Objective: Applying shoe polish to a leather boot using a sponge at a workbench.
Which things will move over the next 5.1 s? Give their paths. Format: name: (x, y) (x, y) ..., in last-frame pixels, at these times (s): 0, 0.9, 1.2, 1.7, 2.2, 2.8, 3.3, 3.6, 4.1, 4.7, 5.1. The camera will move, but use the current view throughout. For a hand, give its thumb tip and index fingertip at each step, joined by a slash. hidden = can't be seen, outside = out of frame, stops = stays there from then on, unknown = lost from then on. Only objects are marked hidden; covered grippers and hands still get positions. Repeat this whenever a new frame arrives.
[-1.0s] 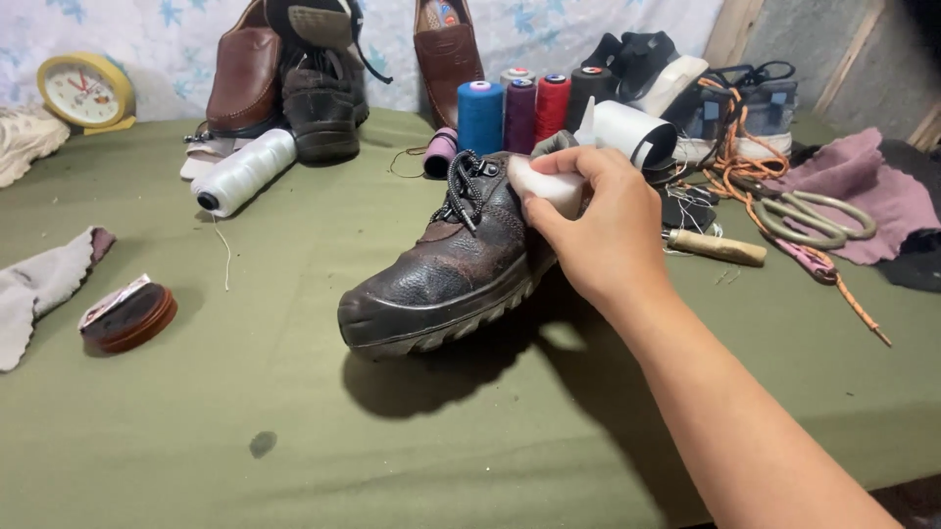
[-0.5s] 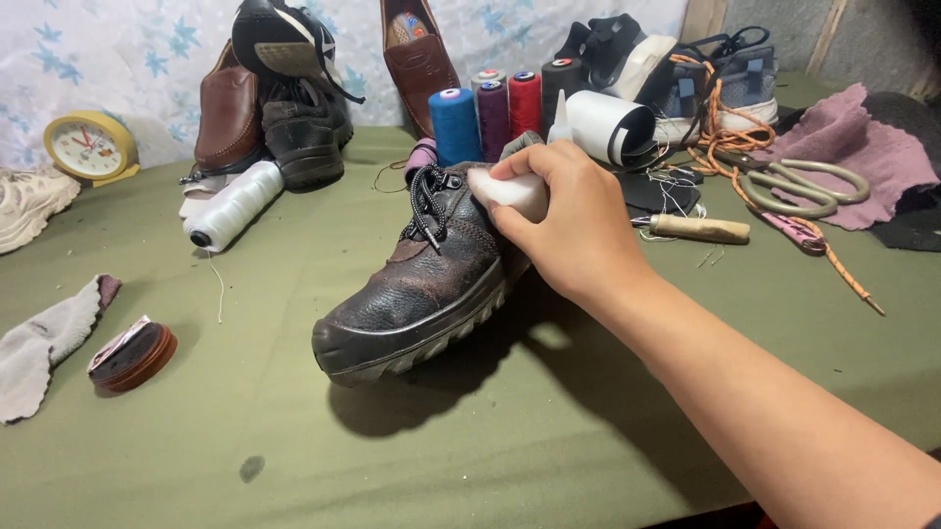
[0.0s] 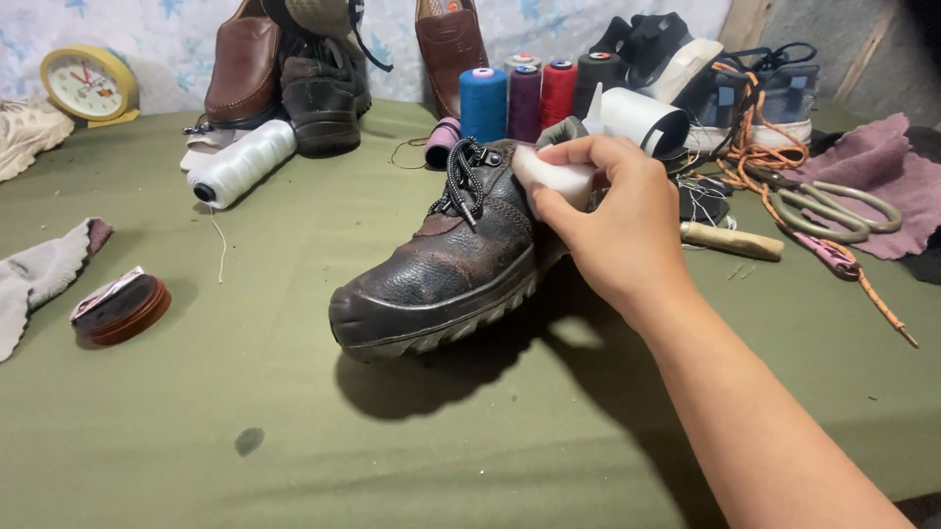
white sponge: (554, 176) (545, 138) (508, 176) (478, 221) (444, 224) (567, 168) (556, 185) (561, 182) (553, 185) (553, 189) (554, 196)
dark leather lace-up boot: (453, 259) (464, 230) (456, 234) (457, 239) (453, 237) (465, 225) stops
left hand: (382, 510)/(366, 505) (472, 311)/(373, 239) (462, 303)/(368, 238) stops
right hand: (542, 196)/(549, 164) (533, 170)/(531, 139) (493, 198)/(484, 170) (459, 223)/(458, 216) (419, 232)/(423, 221) (541, 177)/(553, 158) (538, 187)/(547, 167) (541, 186)/(549, 164) (528, 194)/(535, 179) (527, 196)/(535, 179) (535, 207)/(529, 189)

